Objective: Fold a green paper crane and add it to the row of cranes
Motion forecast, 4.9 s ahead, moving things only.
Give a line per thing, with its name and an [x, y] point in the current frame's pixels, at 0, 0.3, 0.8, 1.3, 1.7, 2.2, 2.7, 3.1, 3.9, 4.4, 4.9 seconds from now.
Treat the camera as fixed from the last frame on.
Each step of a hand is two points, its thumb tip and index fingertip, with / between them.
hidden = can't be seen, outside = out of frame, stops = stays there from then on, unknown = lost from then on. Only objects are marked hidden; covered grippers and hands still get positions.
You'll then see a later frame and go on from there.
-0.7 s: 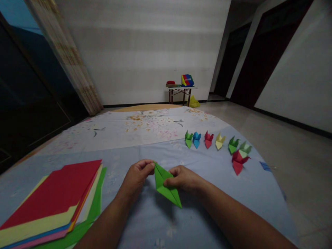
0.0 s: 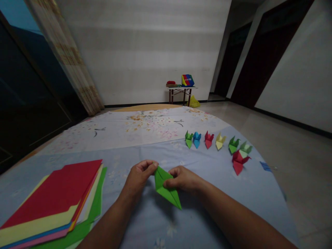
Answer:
green folded origami paper: [166, 186] [166, 186] [165, 186] [165, 181] [167, 171] [168, 168] [168, 167] [168, 180] [170, 177] [171, 177] [172, 175]
left hand: [158, 164]/[158, 166] [158, 164]/[156, 170] [154, 160]/[157, 166] [156, 160]/[158, 164] [162, 165]/[165, 168] [168, 171]/[169, 172] [171, 174]/[168, 177] [171, 187]/[165, 172] [175, 198]/[176, 186] [178, 199]/[175, 185] [178, 197]/[177, 187]
right hand: [164, 186]/[165, 188] [164, 187]/[165, 188] [164, 187]/[165, 188] [163, 181]/[166, 183] [165, 167]/[167, 171] [167, 165]/[168, 168] [168, 164]/[168, 167] [168, 178]/[173, 179] [174, 174]/[166, 166] [173, 172]/[168, 168] [174, 166]/[169, 162]

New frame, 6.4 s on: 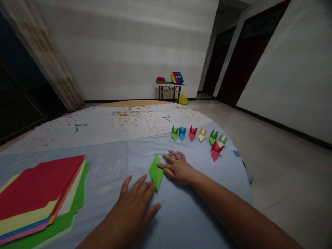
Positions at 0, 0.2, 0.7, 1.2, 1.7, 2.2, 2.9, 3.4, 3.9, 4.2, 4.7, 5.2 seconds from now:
left hand: [159, 205]/[161, 187] [156, 189]/[161, 179] [155, 191]/[161, 180] [157, 190]/[160, 179] [155, 189]/[159, 177] [150, 195]/[161, 183] [150, 182]/[154, 174] [158, 192]/[158, 176] [153, 186]/[159, 177] [153, 184]/[158, 177] [155, 180]/[157, 179] [156, 175]/[155, 178]
right hand: [165, 171]/[158, 165] [165, 171]/[158, 164] [167, 169]/[160, 163] [161, 174]/[154, 167] [163, 162]/[158, 155] unknown

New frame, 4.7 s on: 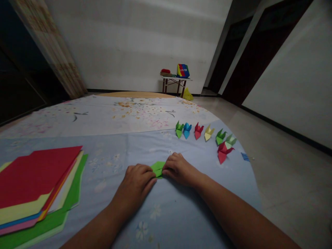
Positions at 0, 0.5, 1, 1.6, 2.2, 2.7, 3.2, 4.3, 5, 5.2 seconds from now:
left hand: [156, 180]/[158, 178] [157, 174]/[155, 177] [157, 177]/[156, 177] [155, 177]/[156, 175] [153, 185]/[161, 179] [153, 185]/[161, 179] [154, 185]/[162, 177] [152, 186]/[159, 180] [150, 180]/[154, 172] [150, 181]/[154, 171]
right hand: [162, 174]/[163, 173] [162, 170]/[163, 171] [163, 177]/[162, 175] [162, 173]/[164, 172] [165, 171]/[167, 171] [165, 169]/[168, 170] [161, 172]/[166, 167] [167, 168]/[168, 164] [168, 171]/[167, 163] [166, 170]/[163, 164]

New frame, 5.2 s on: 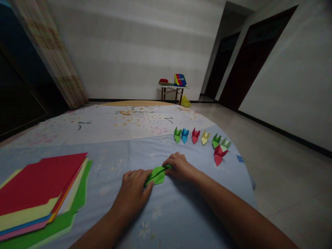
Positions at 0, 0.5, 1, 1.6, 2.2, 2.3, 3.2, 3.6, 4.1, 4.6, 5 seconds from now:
left hand: [152, 183]/[154, 173] [153, 184]/[157, 178] [152, 185]/[155, 179] [151, 183]/[153, 178] [152, 179]/[154, 180] [152, 179]/[153, 181] [151, 175]/[151, 175] [149, 181]/[155, 176] [150, 182]/[155, 178] [147, 183]/[154, 177] [149, 185]/[155, 180]
right hand: [166, 173]/[163, 167] [163, 172]/[166, 172] [157, 175]/[153, 172] [161, 178]/[155, 173] [158, 181]/[158, 177] [157, 182]/[157, 178] [158, 174]/[160, 175] [158, 174]/[160, 176] [159, 175]/[161, 176] stops

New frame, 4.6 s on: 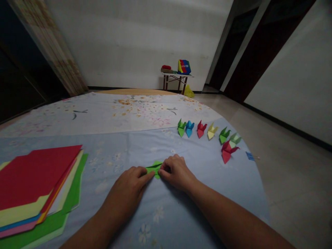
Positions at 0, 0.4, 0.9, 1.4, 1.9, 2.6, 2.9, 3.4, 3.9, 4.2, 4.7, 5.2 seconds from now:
left hand: [148, 181]/[155, 175] [150, 183]/[157, 178] [147, 184]/[156, 177] [149, 184]/[159, 176] [149, 184]/[160, 174] [149, 185]/[159, 175] [146, 184]/[158, 173] [144, 186]/[158, 175] [140, 189]/[155, 177] [144, 184]/[154, 177] [148, 171]/[148, 163] [146, 173]/[151, 164]
right hand: [160, 172]/[162, 172] [163, 172]/[165, 172] [162, 172]/[165, 172] [166, 171]/[168, 160] [164, 170]/[167, 154] [170, 168]/[170, 151] [163, 171]/[166, 152] [164, 170]/[159, 165] [165, 171]/[161, 164] [164, 168]/[160, 160] [163, 170]/[159, 162] [161, 169]/[159, 164]

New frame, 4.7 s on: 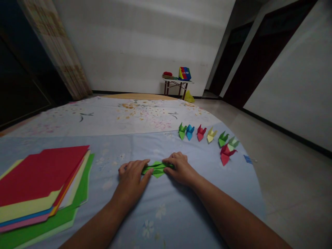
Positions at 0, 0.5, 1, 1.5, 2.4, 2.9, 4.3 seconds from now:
left hand: [151, 170]/[151, 163] [150, 172]/[154, 164] [153, 178]/[159, 169] [155, 184]/[162, 181] [154, 179]/[157, 177] [152, 169]/[155, 165] [156, 165]/[156, 162]
right hand: [165, 170]/[162, 162] [163, 169]/[161, 165] [165, 170]/[162, 170] [164, 185]/[161, 181] [168, 172]/[164, 165] [169, 162]/[164, 160] [163, 168]/[166, 169]

